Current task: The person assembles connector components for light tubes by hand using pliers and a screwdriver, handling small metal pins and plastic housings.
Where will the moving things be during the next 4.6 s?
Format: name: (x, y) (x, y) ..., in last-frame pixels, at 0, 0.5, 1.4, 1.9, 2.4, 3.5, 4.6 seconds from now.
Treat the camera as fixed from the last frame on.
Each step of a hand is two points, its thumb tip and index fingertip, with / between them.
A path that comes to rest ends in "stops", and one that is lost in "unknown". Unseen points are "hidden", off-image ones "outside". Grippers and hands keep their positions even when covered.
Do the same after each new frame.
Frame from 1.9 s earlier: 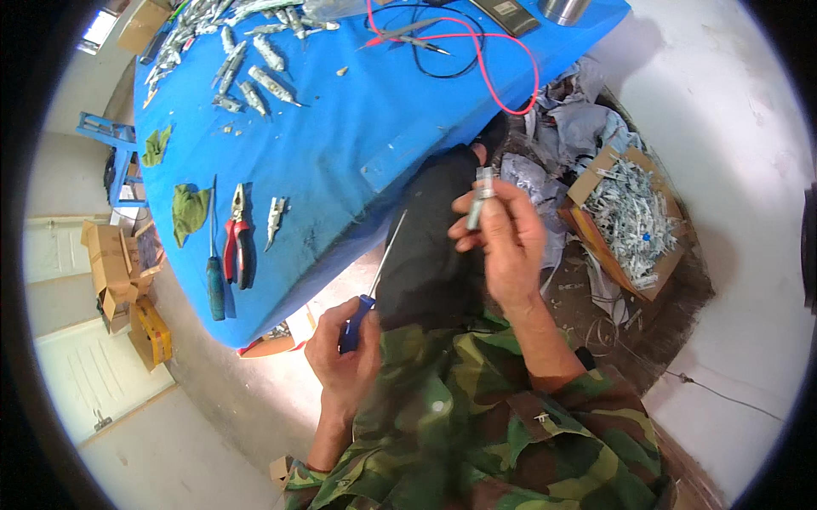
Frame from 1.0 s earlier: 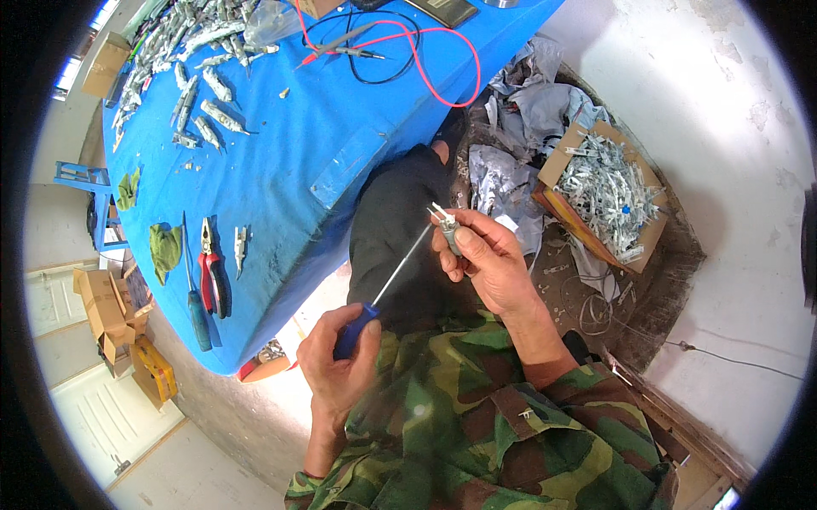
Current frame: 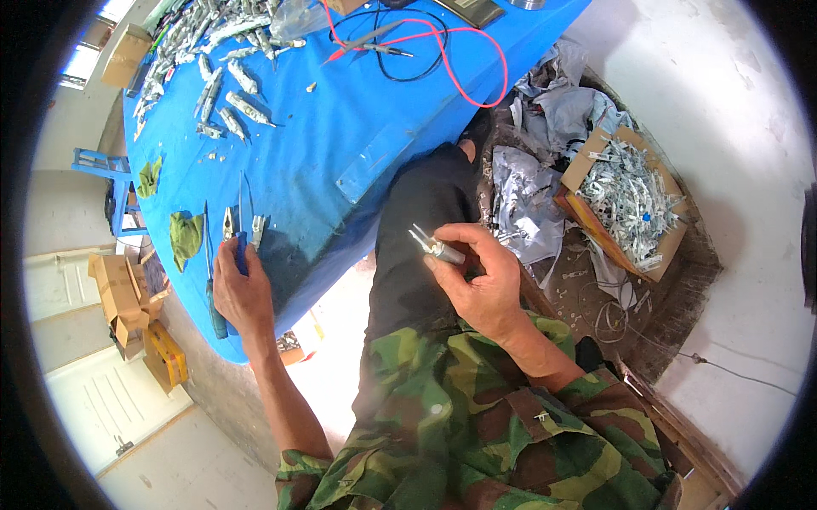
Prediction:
red and black pliers: (229, 235) (229, 235) (229, 235) (221, 252) (227, 286) (343, 318) (343, 320)
small metal cylindrical component with prongs: (440, 249) (437, 256) (380, 257) (376, 258) (377, 254) (378, 257) (377, 261)
left hand: (245, 249)/(234, 243) (245, 253)/(239, 247) (240, 299)/(227, 292) (242, 280)/(234, 274) (223, 311)/(247, 287) (349, 360)/(362, 334) (348, 357)/(359, 339)
right hand: (434, 258)/(440, 237) (431, 258)/(442, 244) (373, 271)/(380, 257) (367, 273)/(364, 258) (372, 267)/(370, 251) (384, 271)/(373, 245) (380, 271)/(370, 249)

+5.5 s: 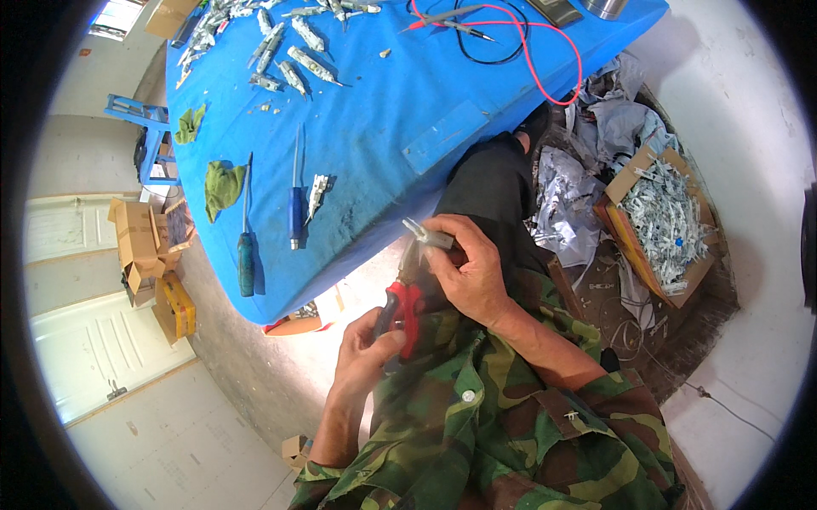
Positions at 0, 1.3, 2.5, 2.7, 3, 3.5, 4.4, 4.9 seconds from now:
red and black pliers: (403, 293) (409, 295) (398, 301) (403, 305) (397, 300) (388, 291) stops
left hand: (401, 338)/(407, 313) (408, 328)/(414, 320) (402, 329)/(406, 302) (411, 329)/(416, 313) (401, 318)/(406, 311) (402, 317)/(396, 297) (396, 318)/(386, 283) (392, 314)/(378, 277)

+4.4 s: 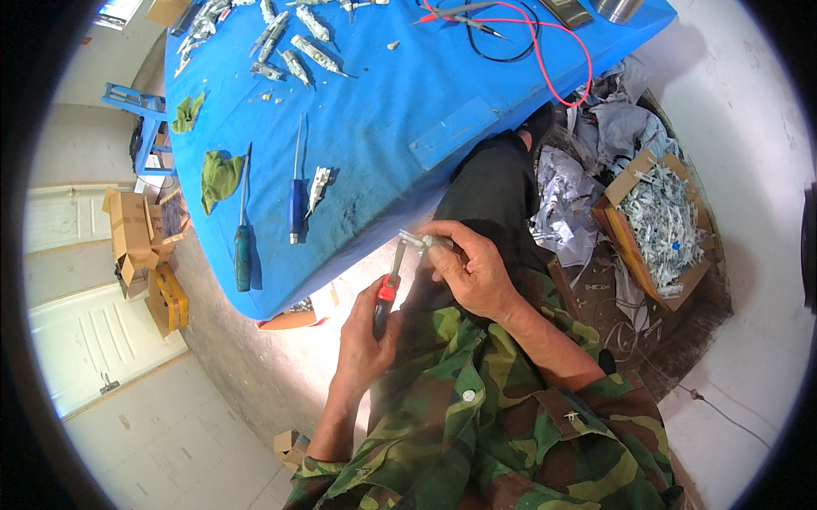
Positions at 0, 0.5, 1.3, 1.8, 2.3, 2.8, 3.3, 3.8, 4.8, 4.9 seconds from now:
left hand: (396, 316)/(387, 280) (392, 311)/(379, 274) (390, 310)/(371, 272) (390, 311)/(372, 274) (393, 313)/(378, 276) (396, 308)/(376, 274) (394, 307)/(378, 280) (388, 305)/(380, 270) (396, 314)/(386, 295) (397, 313)/(386, 293)

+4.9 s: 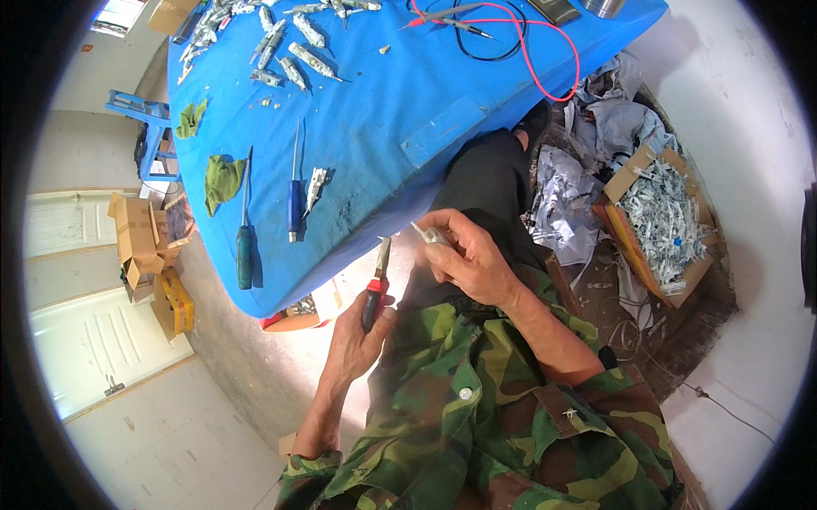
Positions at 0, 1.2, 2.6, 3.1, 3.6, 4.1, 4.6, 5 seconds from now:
red and black pliers: (377, 284) (370, 243) (670, 219) (607, 229) (592, 248) (585, 258) (564, 243) (341, 237)
small metal cylindrical component with prongs: (434, 237) (428, 265) hidden hidden (614, 231) (614, 239) (620, 253) (580, 213)
left hand: (392, 310)/(383, 291) (402, 265)/(392, 241) (647, 237)/(652, 184) (603, 253)/(593, 239) (577, 269)/(578, 261) (575, 281)/(580, 259) (551, 275)/(554, 245) (341, 263)/(348, 224)
right hand: (429, 251)/(420, 231) (425, 275)/(417, 245) (662, 242)/(654, 248) (613, 220)/(605, 215) (620, 228)/(611, 217) (624, 228)/(612, 221) (629, 228)/(624, 227) (596, 207)/(581, 193)

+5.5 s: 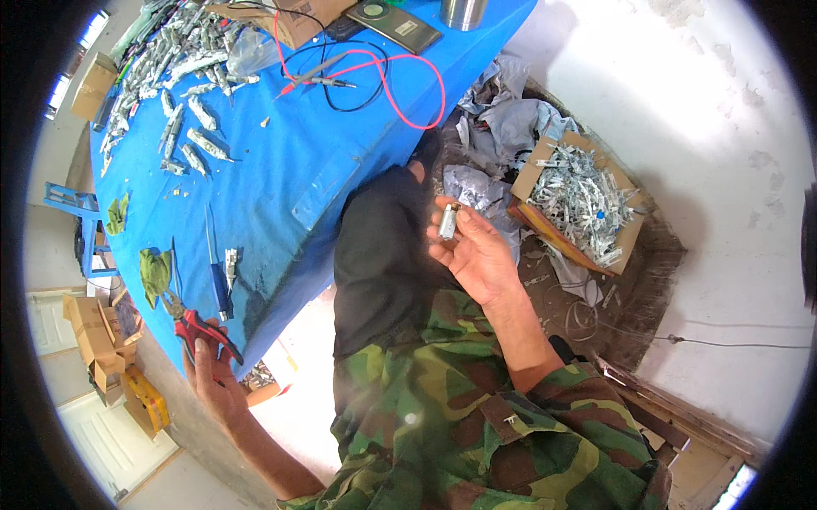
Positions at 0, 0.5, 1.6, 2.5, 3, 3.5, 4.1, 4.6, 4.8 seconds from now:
red and black pliers: (194, 328) (172, 337) (165, 319) (166, 304) stops
small metal cylindrical component with prongs: (448, 222) (394, 217) (290, 191) (244, 233) (277, 353) hidden hidden hidden hidden
left hand: (194, 345)/(192, 320) (174, 344)/(175, 333) (168, 325)/(167, 326) (221, 304)/(192, 286) (279, 364)/(276, 358) (246, 403)/(244, 408) (183, 346)/(173, 345) (201, 333)/(182, 327) (202, 333)/(184, 327)
right hand: (464, 213)/(442, 202) (401, 206)/(385, 198) (287, 184)/(289, 181) (246, 230)/(249, 223) (253, 257)/(255, 252) (272, 219)/(274, 214) (269, 226)/(269, 218) (268, 230)/(270, 223) (261, 228)/(265, 222)

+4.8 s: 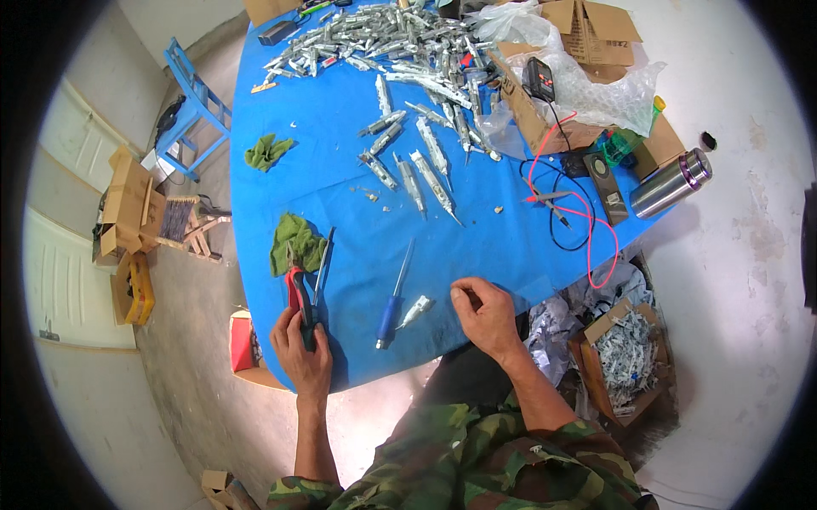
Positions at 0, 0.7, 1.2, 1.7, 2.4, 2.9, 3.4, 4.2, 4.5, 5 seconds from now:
long white plastic assembly with metal pin: (433, 182) (433, 182) (447, 240) (455, 332) (471, 385) (466, 392) (462, 394) (449, 397) (445, 396) (472, 375)
left hand: (315, 329)/(299, 313) (315, 331)/(300, 315) (314, 327)/(297, 313) (359, 343)/(340, 319) (454, 374)/(446, 348) (451, 387)/(448, 368) (448, 383)/(443, 372) (441, 370)/(435, 372) (419, 356)/(417, 360) (435, 371)/(436, 363)
right hand: (456, 292)/(457, 286) (439, 202)/(449, 195) (466, 271)/(458, 270) (476, 355)/(462, 352) (473, 395)/(451, 407) (472, 403)/(457, 418) (469, 405)/(464, 422) (447, 412)/(455, 405) (451, 402)/(457, 389) (470, 390)/(457, 398)

